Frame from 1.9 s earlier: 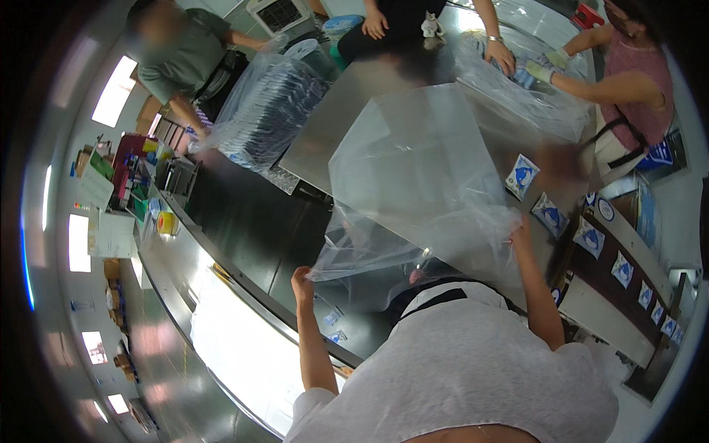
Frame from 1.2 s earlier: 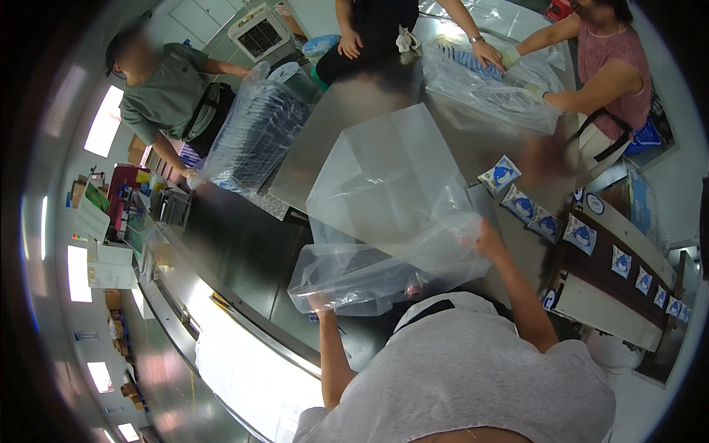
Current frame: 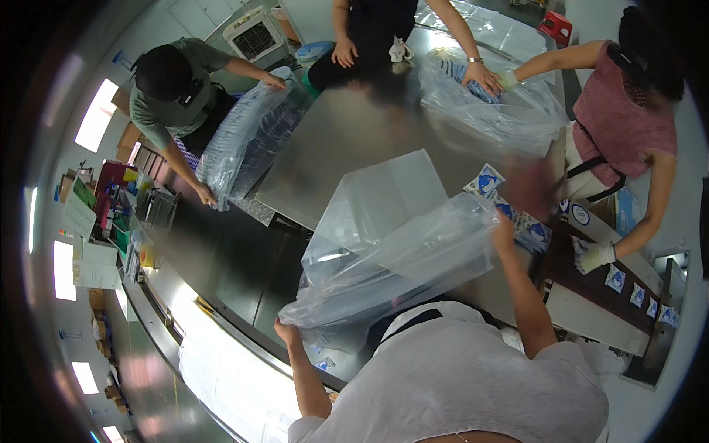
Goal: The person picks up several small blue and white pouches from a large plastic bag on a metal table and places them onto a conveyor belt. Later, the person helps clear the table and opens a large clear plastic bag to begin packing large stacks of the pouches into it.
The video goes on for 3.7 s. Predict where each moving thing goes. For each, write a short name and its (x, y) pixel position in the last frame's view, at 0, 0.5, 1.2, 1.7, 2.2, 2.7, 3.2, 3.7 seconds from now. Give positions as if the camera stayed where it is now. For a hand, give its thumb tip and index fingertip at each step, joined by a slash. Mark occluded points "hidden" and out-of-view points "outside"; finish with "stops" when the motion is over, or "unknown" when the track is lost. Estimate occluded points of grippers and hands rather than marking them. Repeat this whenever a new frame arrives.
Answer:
large clear plastic bag: (388, 253) (367, 258) (362, 228) (385, 263) (386, 240) (399, 266) (393, 253) (399, 261)
left hand: (291, 309)/(285, 307) (303, 311)/(298, 314) (274, 253)/(267, 244) (301, 331)/(294, 327) (230, 298)/(224, 291) (311, 323)/(304, 320) (300, 321)/(284, 315) (277, 325)/(273, 322)
right hand: (495, 222)/(498, 208) (474, 231)/(474, 221) (446, 172)/(449, 160) (501, 233)/(503, 219) (544, 144)/(544, 120) (506, 252)/(511, 235) (501, 212)/(505, 201) (514, 195)/(522, 183)

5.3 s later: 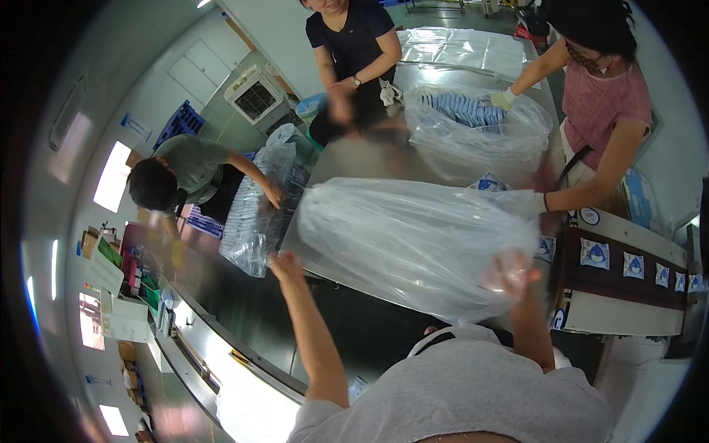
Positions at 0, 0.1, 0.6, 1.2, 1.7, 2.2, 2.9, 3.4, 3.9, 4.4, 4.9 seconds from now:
large clear plastic bag: (419, 244) (427, 237) (400, 247) (414, 252) (408, 251) (418, 253) (410, 246) (410, 252) (409, 260) (418, 240) (409, 236)
left hand: (275, 250)/(286, 244) (368, 261)/(377, 264) (404, 300)/(408, 300) (396, 306)/(407, 304) (379, 315)/(377, 319) (387, 309)/(393, 314) (430, 288)/(422, 265) (398, 241)/(386, 230) (405, 234)/(393, 217) (414, 203)/(404, 192) (420, 241)/(408, 221)
right hand: (543, 268)/(523, 270) (483, 271)/(470, 265) (462, 290)/(457, 287) (475, 268)/(473, 268) (476, 262)/(487, 244) (435, 298)/(444, 299) (424, 211)/(429, 196) (404, 232)/(399, 213) (416, 221)/(411, 208) (429, 309)/(431, 301) (443, 314)/(439, 304)

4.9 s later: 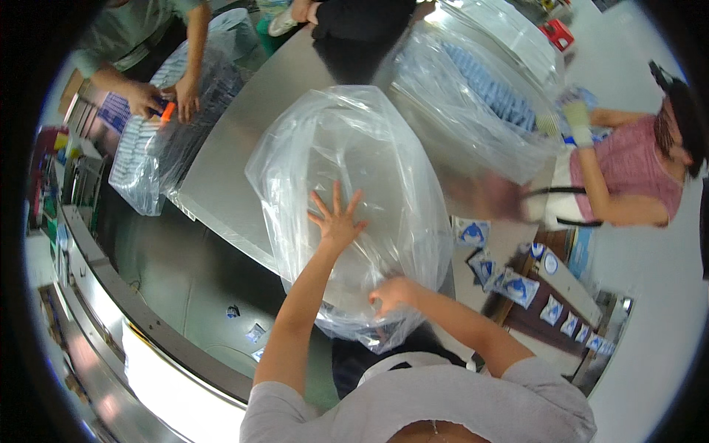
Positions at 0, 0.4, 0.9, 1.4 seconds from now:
left hand: (366, 224)/(358, 192) (334, 247)/(333, 238) (320, 422)/(312, 419) outside
right hand: (377, 318)/(370, 299) (389, 295)/(392, 290) (330, 380)/(332, 377) (318, 397)/(313, 395)

